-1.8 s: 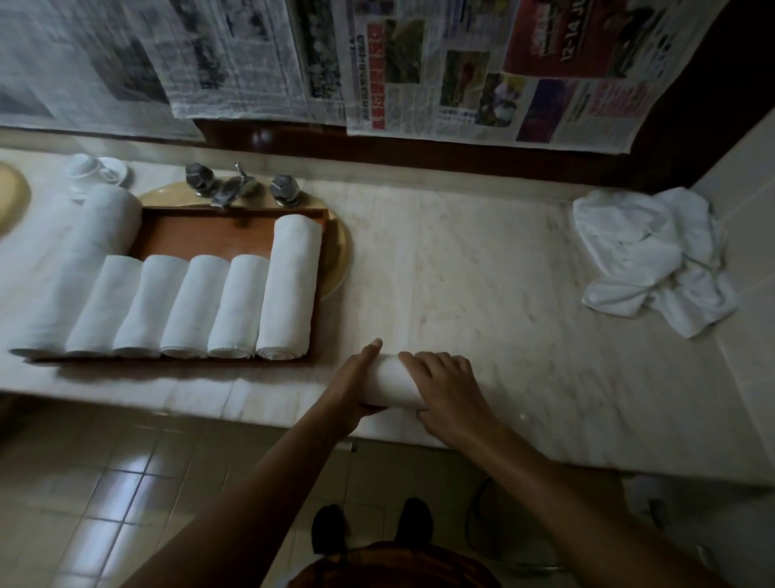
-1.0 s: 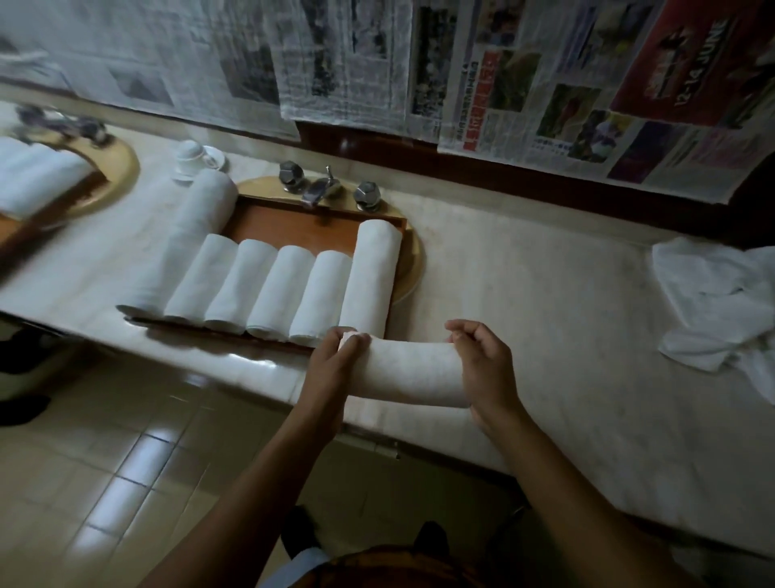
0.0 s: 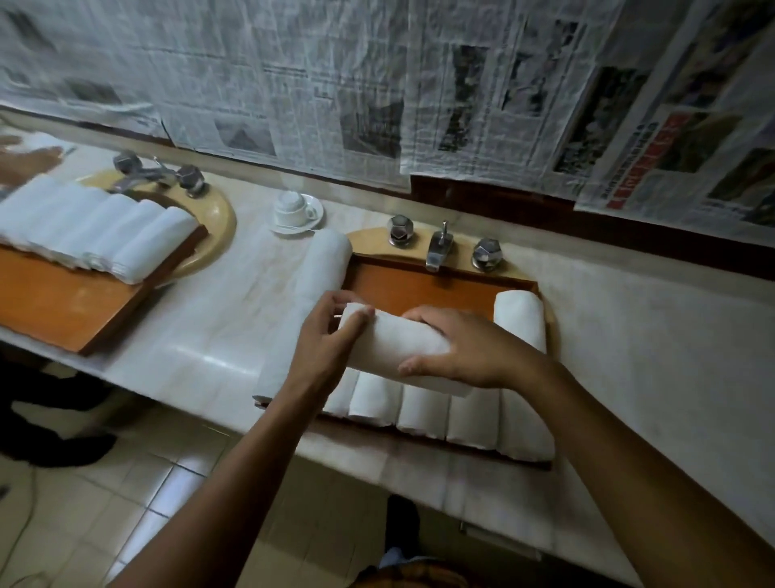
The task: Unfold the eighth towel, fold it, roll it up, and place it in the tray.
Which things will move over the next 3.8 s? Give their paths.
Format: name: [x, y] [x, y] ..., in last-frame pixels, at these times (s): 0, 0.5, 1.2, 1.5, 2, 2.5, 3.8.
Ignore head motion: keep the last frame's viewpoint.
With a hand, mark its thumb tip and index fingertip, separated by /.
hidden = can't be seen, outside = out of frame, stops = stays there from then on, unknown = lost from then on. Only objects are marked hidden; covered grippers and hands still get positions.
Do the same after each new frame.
rolled white towel: [406, 349] [388, 290] [387, 305] [389, 307] [378, 301] [357, 299] [357, 299]
rolled white towel: [323, 265] [323, 265] [324, 269] [335, 274] [339, 219] [344, 233] [384, 238]
left hand: [367, 307]/[365, 308] [293, 310]/[277, 307] [321, 265]/[299, 257] [351, 274]/[319, 253] [342, 213]/[325, 183] [339, 235]/[334, 197] [362, 217]/[355, 195]
right hand: [399, 367]/[398, 320] [384, 289]/[392, 270] [387, 308]/[389, 286] [389, 310]/[391, 288] [379, 302]/[384, 283] [367, 264]/[369, 263] [396, 206]/[389, 219]

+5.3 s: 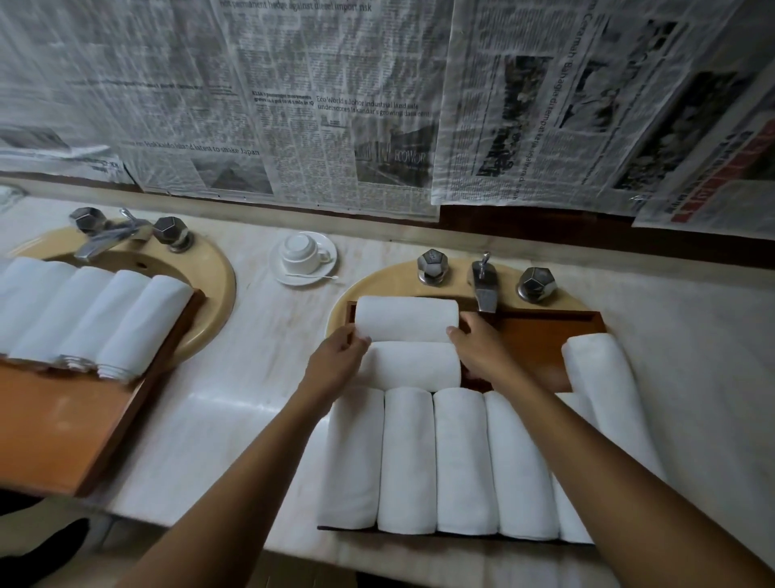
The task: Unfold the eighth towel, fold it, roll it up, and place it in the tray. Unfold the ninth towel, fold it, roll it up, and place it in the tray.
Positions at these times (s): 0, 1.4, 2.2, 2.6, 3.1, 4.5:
left hand: [363, 334]/[360, 326] [446, 410]/[453, 396] outside outside outside outside
right hand: [448, 326]/[451, 322] [597, 458]/[590, 445] outside outside outside outside

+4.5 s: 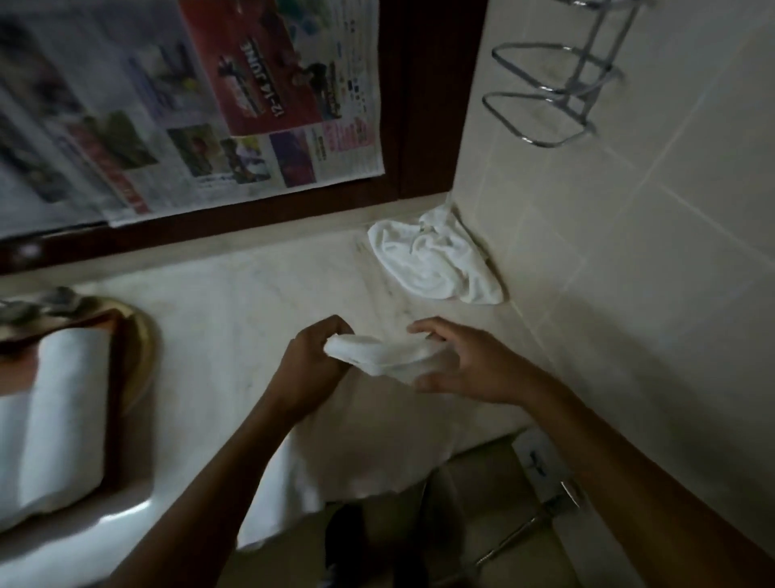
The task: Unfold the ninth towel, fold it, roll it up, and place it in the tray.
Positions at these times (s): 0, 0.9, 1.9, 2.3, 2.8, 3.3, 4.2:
white hand towel: [363, 418] [274, 526] [217, 494] [245, 499] [276, 512] [232, 516] [318, 466]
left hand: [349, 354]/[350, 356] [119, 552]/[122, 561] [3, 469]/[39, 469] [22, 496]/[38, 514] [136, 521]/[119, 505] [39, 532]/[66, 532] [115, 442]/[112, 452]
right hand: [411, 388]/[406, 333] [285, 493]/[303, 484] [212, 507]/[245, 516] [271, 481]/[268, 484] [171, 475]/[127, 469] [203, 548]/[222, 548] [346, 391]/[355, 391]

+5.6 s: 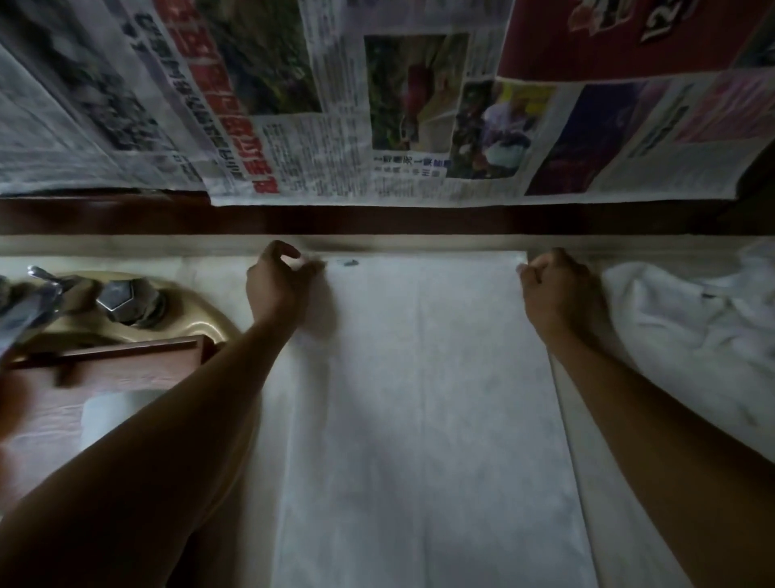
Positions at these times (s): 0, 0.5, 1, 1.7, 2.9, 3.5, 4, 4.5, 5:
white hand towel: [430, 436] [419, 474] [419, 474] [419, 474] [419, 474] [419, 474] [419, 474] [419, 474] [424, 501]
left hand: [319, 257]/[297, 256] [356, 297]/[337, 262] [365, 368]/[356, 325] [326, 482]/[312, 426] outside outside outside/[477, 531] [595, 534]/[551, 466] [608, 533]/[573, 503]
right hand: [523, 265]/[536, 271] [483, 298]/[493, 268] [474, 363]/[477, 327] [557, 460]/[569, 410] outside outside [545, 466]/[542, 426] [526, 294]/[531, 271] [547, 254]/[539, 256]

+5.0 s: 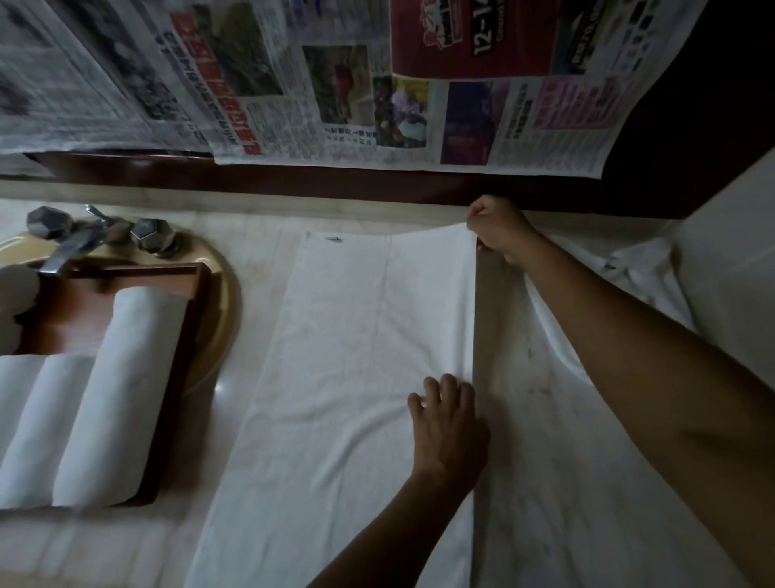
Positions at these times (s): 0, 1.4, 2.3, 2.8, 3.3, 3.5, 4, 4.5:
white hand towel: [363, 412] [337, 393] [341, 399] [336, 405] [340, 409] [336, 406] [328, 411] [324, 408]
left hand: [482, 426]/[464, 408] [258, 378]/[252, 394] [273, 383]/[269, 386] [268, 405]/[256, 415] [270, 407]/[270, 422] [259, 432]/[258, 447] [249, 439]/[238, 450] [234, 485]/[223, 490]
right hand: [471, 220]/[465, 221] [306, 236]/[320, 238] [302, 293]/[304, 265] [304, 295]/[304, 264] [293, 332]/[296, 298] [295, 322]/[298, 291] [284, 354]/[286, 318] [282, 359]/[285, 323]

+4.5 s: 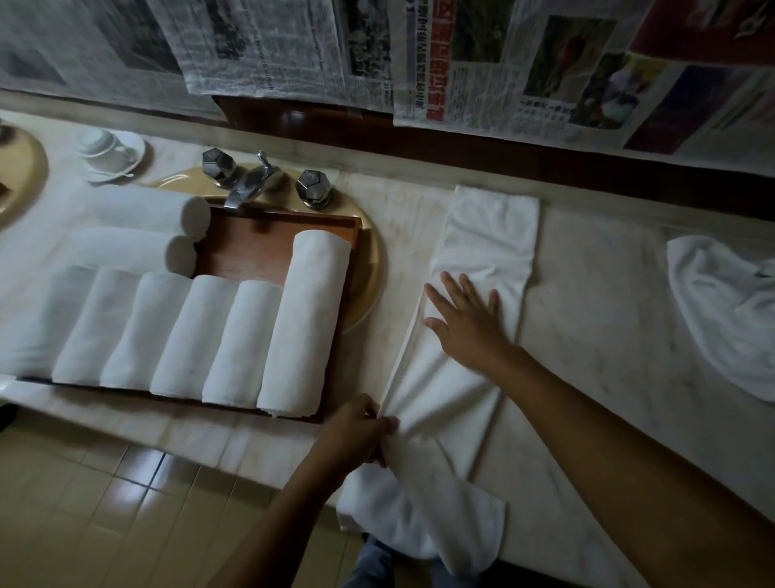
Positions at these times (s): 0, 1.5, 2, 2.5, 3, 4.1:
white hand towel: [448, 370] [453, 382] [466, 390] [466, 391] [462, 386] [462, 375]
left hand: [396, 420]/[382, 423] [377, 478]/[364, 475] [389, 500]/[374, 493] [405, 473]/[392, 487] [396, 448]/[399, 436] [414, 387]/[408, 397]
right hand: [427, 317]/[429, 285] [456, 488]/[472, 500] [481, 510]/[507, 490] [497, 493]/[511, 526] [485, 455]/[500, 462] [479, 397]/[480, 361]

